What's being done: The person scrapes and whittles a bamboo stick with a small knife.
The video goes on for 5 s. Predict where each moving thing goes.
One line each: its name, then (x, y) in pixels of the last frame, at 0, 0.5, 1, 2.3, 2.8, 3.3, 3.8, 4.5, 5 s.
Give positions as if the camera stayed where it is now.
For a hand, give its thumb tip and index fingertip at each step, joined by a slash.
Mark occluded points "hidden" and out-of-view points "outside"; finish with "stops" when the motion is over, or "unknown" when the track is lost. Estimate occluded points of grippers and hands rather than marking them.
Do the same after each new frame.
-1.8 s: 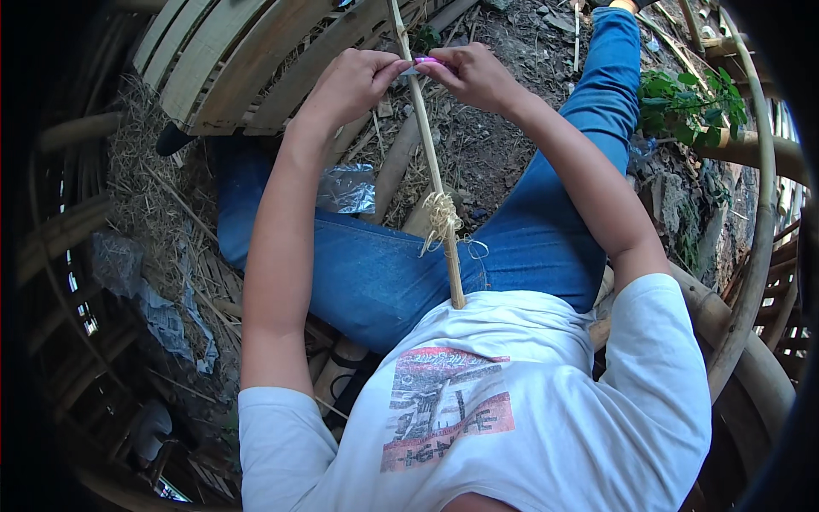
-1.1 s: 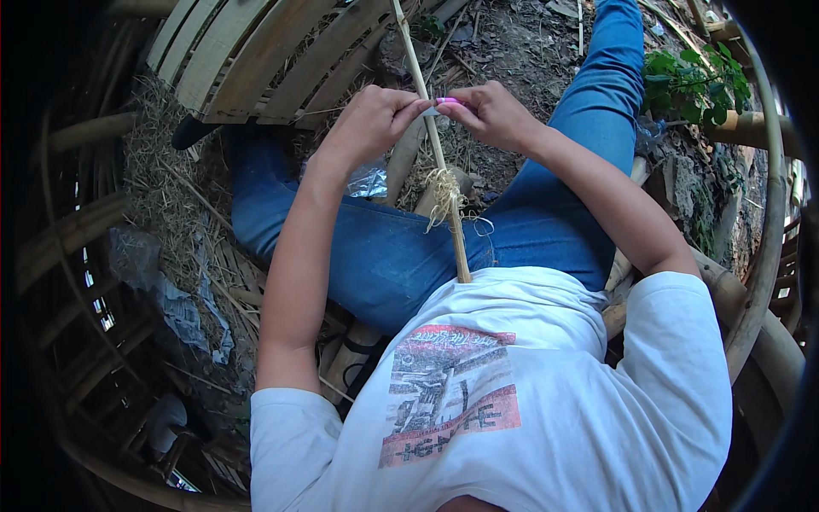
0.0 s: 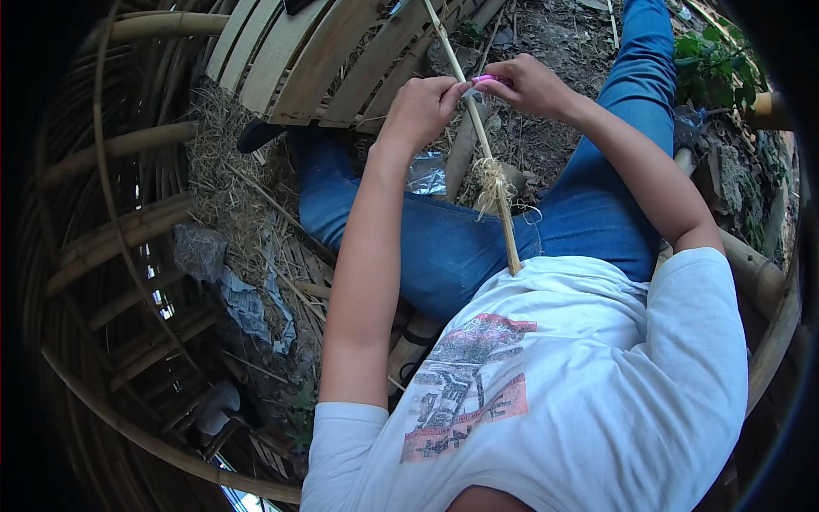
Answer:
small knife with pink handle: (477, 82) (462, 57) (459, 77) (452, 65) (461, 60) (464, 57) (465, 61) (470, 65) (480, 91)
bamboo stick with shavings: (482, 138) (471, 140) (461, 142) (488, 156) (493, 157) stops
left hand: (461, 83)/(460, 84) (450, 53)/(447, 54) (446, 79)/(444, 83) (434, 89)/(414, 88) (452, 62)/(459, 71) (458, 64)/(454, 69) (458, 65)/(471, 69) (461, 71)/(474, 75) (470, 92)/(487, 99)
right hand: (476, 83)/(488, 82) (461, 55)/(463, 54) (457, 79)/(469, 74) (459, 64)/(475, 62) (464, 61)/(476, 58) (465, 60)/(476, 60) (466, 63)/(474, 62) (472, 68)/(484, 65) (482, 93)/(488, 84)

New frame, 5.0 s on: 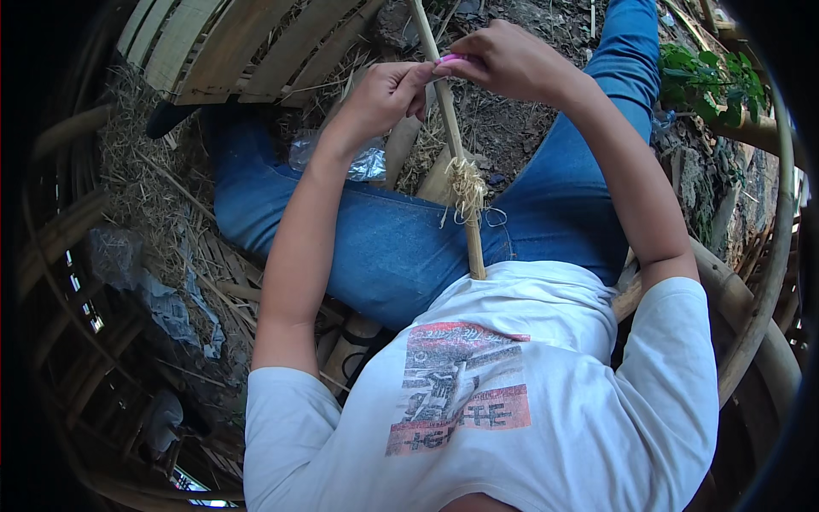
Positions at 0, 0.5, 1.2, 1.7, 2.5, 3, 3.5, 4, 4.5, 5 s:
small knife with pink handle: (443, 63) (452, 94) (454, 112) (425, 10) (435, 32) (433, 32) (446, 48) (457, 97) (459, 108) (436, 34)
left hand: (433, 63)/(449, 72) (444, 98)/(449, 103) (443, 114)/(445, 120) (415, 17)/(418, 19) (423, 34)/(430, 44) (423, 36)/(432, 42) (429, 52)/(448, 56) (446, 100)/(452, 104) (447, 111)/(449, 124) (427, 37)/(433, 46)
right hand: (447, 65)/(452, 56) (452, 100)/(464, 87) (455, 117)/(468, 111) (429, 12)/(446, 12) (438, 34)/(450, 36) (437, 32)/(450, 36) (444, 52)/(454, 57) (459, 99)/(466, 92) (462, 111)/(478, 109) (443, 35)/(449, 32)

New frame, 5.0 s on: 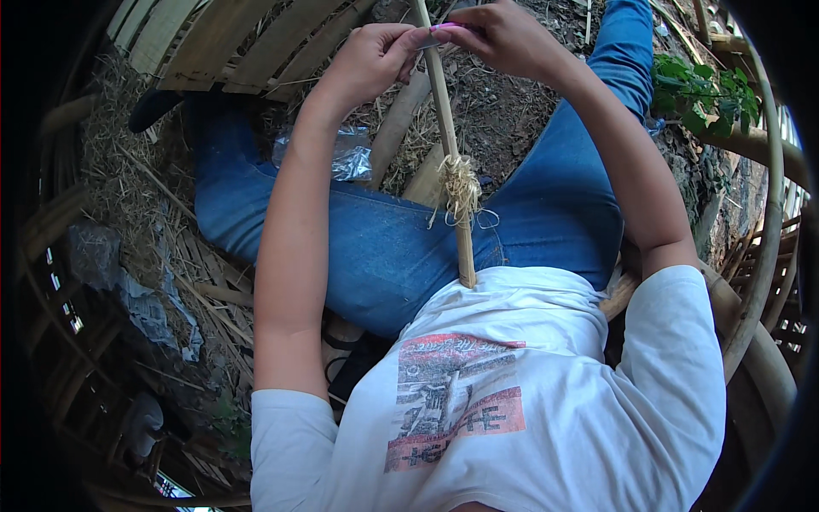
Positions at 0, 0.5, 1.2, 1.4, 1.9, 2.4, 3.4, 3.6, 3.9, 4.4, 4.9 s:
small knife with pink handle: (436, 29) (424, 12) (451, 70) (445, 71) (426, 8) (433, 14) (453, 79) (456, 90) (455, 94) (455, 97) (455, 75)
left hand: (427, 31)/(431, 42) (424, 4)/(434, 20) (440, 69)/(443, 76) (436, 74)/(437, 83) (421, 4)/(420, 25) (423, 10)/(430, 30) (446, 86)/(447, 96) (446, 95)/(446, 103) (444, 98)/(445, 102) (445, 106)/(441, 105) (436, 86)/(437, 95)
right hand: (443, 31)/(449, 29) (432, 5)/(442, 10) (452, 67)/(455, 61) (448, 69)/(454, 64) (432, 0)/(452, 1) (434, 3)/(456, 7) (456, 84)/(459, 75) (457, 96)/(464, 85) (458, 101)/(463, 89) (462, 100)/(477, 98) (455, 75)/(465, 74)

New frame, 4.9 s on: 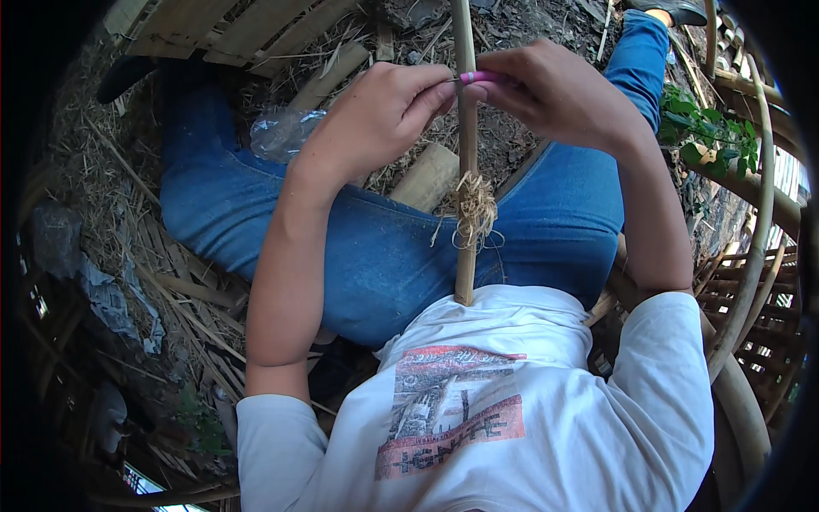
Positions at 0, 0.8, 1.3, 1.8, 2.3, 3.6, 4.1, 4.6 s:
small knife with pink handle: (468, 78) hidden hidden hidden (460, 24) (464, 50) (461, 44) (459, 37)
left hand: (446, 87)/(442, 96) outside/(424, 6) outside/(440, 6) outside/(430, 13) (450, 20)/(430, 39) (453, 46)/(432, 55) outside/(428, 17) (452, 36)/(435, 51)
right hand: (472, 80)/(479, 78) outside outside outside (463, 11)/(465, 19) (467, 42)/(468, 35) outside (469, 28)/(467, 31)

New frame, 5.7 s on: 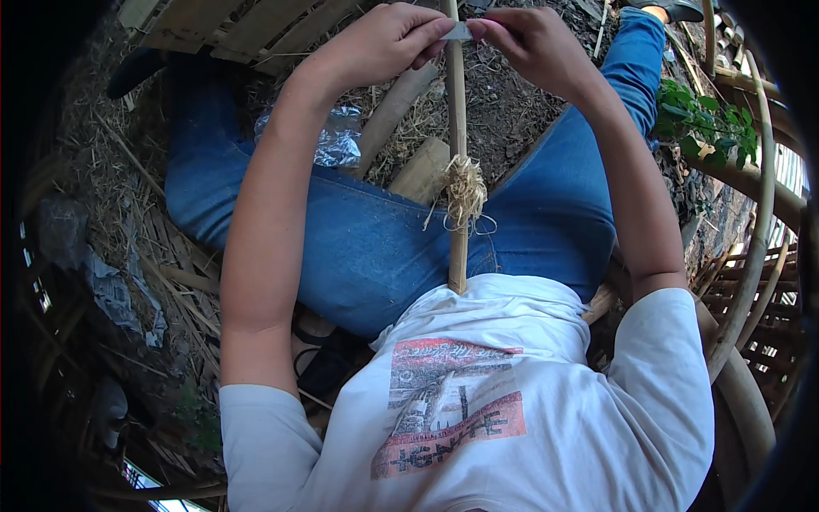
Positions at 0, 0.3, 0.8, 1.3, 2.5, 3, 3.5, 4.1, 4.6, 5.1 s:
small knife with pink handle: (466, 31) (463, 29) (458, 27) (453, 25) (457, 95) (450, 24) (454, 26) (459, 28) (464, 45) (475, 98)
left hand: (442, 29)/(426, 50) outside/(427, 19) (442, 4)/(424, 30) (443, 21)/(425, 50) (442, 95)/(417, 109) (454, 8)/(450, 31) outside (458, 12)/(447, 24) (463, 36)/(454, 46) (460, 93)/(451, 94)
right hand: (468, 25)/(472, 33) outside (468, 0)/(483, 12) (465, 16)/(473, 22) (459, 93)/(469, 89) (461, 14)/(470, 27) outside (466, 12)/(470, 19) (471, 39)/(475, 45) (478, 90)/(490, 92)

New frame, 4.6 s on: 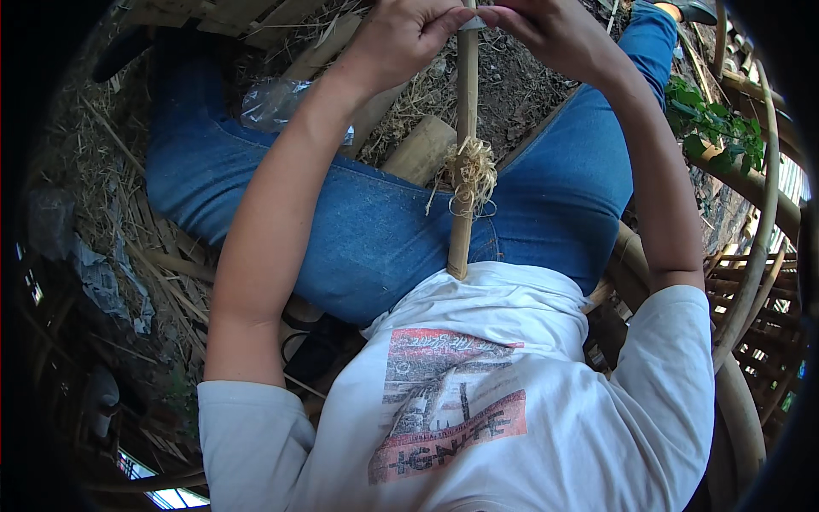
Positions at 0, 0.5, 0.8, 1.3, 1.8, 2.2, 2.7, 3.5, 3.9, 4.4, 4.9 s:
small knife with pink handle: (477, 20) (485, 77) (481, 68) (477, 63) (480, 8) hidden hidden outside (464, 1) (468, 29) (469, 79)
left hand: (479, 10)/(466, 21) (471, 69)/(459, 70) (464, 68)/(433, 78) (463, 60)/(435, 72) (464, 0)/(445, 8) outside outside outside/(446, 3) outside/(450, 6) (464, 28)/(453, 40) (455, 74)/(436, 83)
right hand: (486, 15)/(489, 22) (490, 68)/(501, 72) (545, 29)/(531, 44) (579, 60)/(566, 56) (482, 6)/(490, 12) outside outside outside outside/(485, 8) (483, 35)/(479, 36) (472, 81)/(472, 72)

